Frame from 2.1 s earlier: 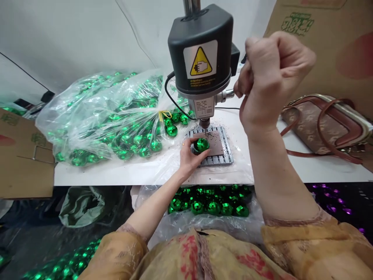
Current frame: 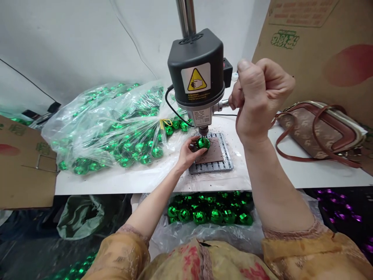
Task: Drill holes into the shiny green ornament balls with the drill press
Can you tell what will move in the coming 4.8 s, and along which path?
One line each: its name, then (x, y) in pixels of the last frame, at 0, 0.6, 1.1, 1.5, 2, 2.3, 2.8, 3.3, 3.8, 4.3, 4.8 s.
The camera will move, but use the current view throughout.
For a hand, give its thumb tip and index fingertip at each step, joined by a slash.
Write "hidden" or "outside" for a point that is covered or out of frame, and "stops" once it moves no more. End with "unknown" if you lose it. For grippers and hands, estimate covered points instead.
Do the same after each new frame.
shiny green ornament ball: (203, 143) (207, 146) (206, 146) (206, 146) (199, 188) (187, 223) hidden hidden hidden hidden hidden
shiny green ornament ball: (184, 126) (184, 126) (184, 126) (184, 126) (184, 126) (184, 126) (184, 126) (185, 126) (189, 140) (203, 143) (206, 146)
drill press lever with red knob: (231, 100) (231, 102) (229, 108) (229, 109) (230, 99) (229, 101) (227, 100) (228, 100) (228, 100) stops
left hand: (207, 148)/(201, 137) (213, 152)/(205, 140) (213, 152)/(205, 140) (214, 152)/(205, 141) (206, 195)/(199, 178) (194, 232)/(194, 212) (194, 198)/(191, 187) (188, 130)/(190, 124) (188, 138)/(185, 134) (206, 148)/(200, 137) (211, 149)/(204, 141)
right hand: (249, 51)/(251, 95) (245, 68)/(251, 104) (242, 103)/(249, 126) (237, 118)/(248, 138) (244, 55)/(252, 87) (245, 56)/(254, 88) (241, 57)/(250, 96) (241, 62)/(248, 100) (246, 55)/(250, 97) (244, 54)/(251, 96) (246, 53)/(252, 95)

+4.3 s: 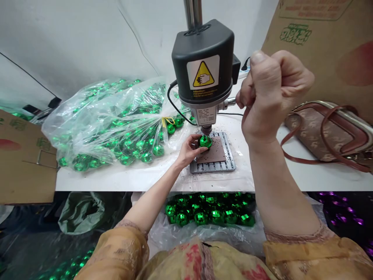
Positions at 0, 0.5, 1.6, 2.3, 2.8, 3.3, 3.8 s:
shiny green ornament ball: (205, 142) (208, 145) (209, 145) (208, 145) (195, 209) hidden hidden
drill press lever with red knob: (240, 96) (240, 97) (235, 106) (239, 98) (238, 97) stops
left hand: (208, 148)/(202, 136) (214, 149)/(206, 140) (214, 149)/(206, 141) (213, 147)/(204, 141) (199, 216)/(202, 206) (199, 219)/(205, 213) (179, 130)/(182, 125)
right hand: (260, 44)/(263, 93) (262, 44)/(263, 92) (251, 106)/(258, 129) (249, 70)/(259, 105) (257, 45)/(265, 83) (256, 52)/(263, 89) (255, 57)/(257, 96)

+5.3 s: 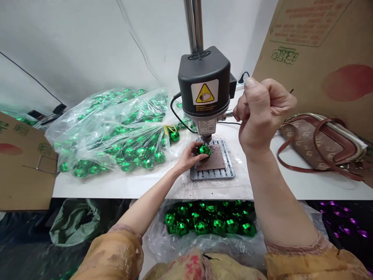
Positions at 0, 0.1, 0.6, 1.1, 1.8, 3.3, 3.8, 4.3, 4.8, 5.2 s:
shiny green ornament ball: (174, 136) (174, 136) (174, 136) (174, 136) (174, 136) (176, 139) (195, 151) (205, 151) (211, 153) (209, 151)
drill press lever with red knob: (237, 111) (237, 112) (236, 111) (232, 117) (233, 120) (235, 107) (236, 105) (237, 106) (238, 106) (236, 114)
left hand: (208, 155)/(204, 144) (210, 157)/(205, 146) (214, 157)/(209, 145) (214, 158)/(207, 147) (215, 158)/(207, 148) (182, 140)/(180, 133) (195, 149)/(194, 142) (207, 155)/(205, 145) (213, 158)/(210, 147) (214, 158)/(208, 147)
right hand: (251, 80)/(252, 113) (251, 79)/(253, 113) (250, 79)/(255, 112) (249, 108)/(257, 133) (242, 129)/(251, 147) (241, 66)/(252, 100) (244, 63)/(251, 101) (249, 62)/(252, 100) (246, 62)/(254, 101) (249, 88)/(257, 119)

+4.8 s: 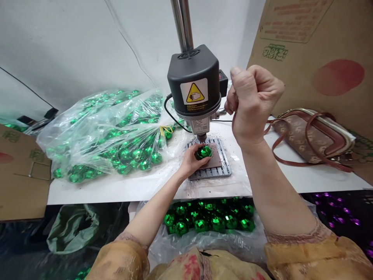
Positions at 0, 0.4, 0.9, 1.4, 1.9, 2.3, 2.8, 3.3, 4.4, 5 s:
shiny green ornament ball: (168, 133) (168, 133) (168, 133) (168, 133) (168, 133) (168, 133) (168, 133) (177, 137) (201, 148) (205, 152)
drill press lever with red knob: (228, 104) (227, 113) (224, 115) (225, 118) (228, 105) (230, 103) (224, 108) (225, 108) (229, 108) (229, 108)
left hand: (209, 157)/(205, 146) (211, 157)/(203, 146) (210, 157)/(203, 146) (210, 158)/(203, 147) (209, 159)/(200, 150) (236, 222)/(243, 213) (177, 144)/(182, 143) (182, 138)/(179, 132) (203, 153)/(198, 142) (208, 155)/(203, 146)
right hand: (233, 61)/(244, 99) (237, 86)/(247, 117) (238, 111)/(250, 131) (235, 125)/(245, 141) (231, 73)/(243, 104) (233, 67)/(246, 97) (232, 70)/(243, 105) (232, 71)/(242, 108) (238, 73)/(244, 108) (237, 72)/(244, 107)

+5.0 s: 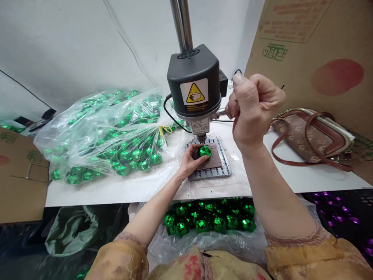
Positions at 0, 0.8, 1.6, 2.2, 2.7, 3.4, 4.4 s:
shiny green ornament ball: (205, 152) (204, 151) (204, 153) (198, 158) (202, 214) hidden hidden
drill press lever with red knob: (229, 108) (225, 115) (227, 119) (228, 101) (230, 99) (231, 97) (234, 122)
open clear plastic bag of green ornaments: (209, 222) (209, 222) (209, 222) (209, 222) (209, 222) (209, 222) outside
left hand: (208, 156)/(202, 147) (209, 155)/(203, 147) (208, 155)/(203, 147) (207, 160)/(197, 151) (207, 215)/(211, 207) (202, 238)/(204, 220) outside
right hand: (238, 72)/(245, 107) (238, 108)/(248, 131) (232, 130)/(243, 145) (228, 58)/(240, 88) unknown

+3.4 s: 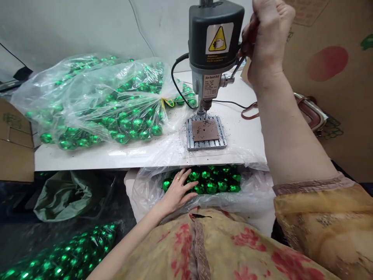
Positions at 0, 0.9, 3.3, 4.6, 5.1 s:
drill press lever with red knob: (241, 61) (245, 54) stops
open clear plastic bag of green ornaments: (203, 188) (204, 215) (179, 184) (190, 187) (177, 178)
left hand: (195, 195)/(198, 183) outside/(210, 279) (183, 211)/(193, 220) (138, 174)/(145, 168) unknown
right hand: outside/(251, 25) (270, 86)/(252, 74) unknown

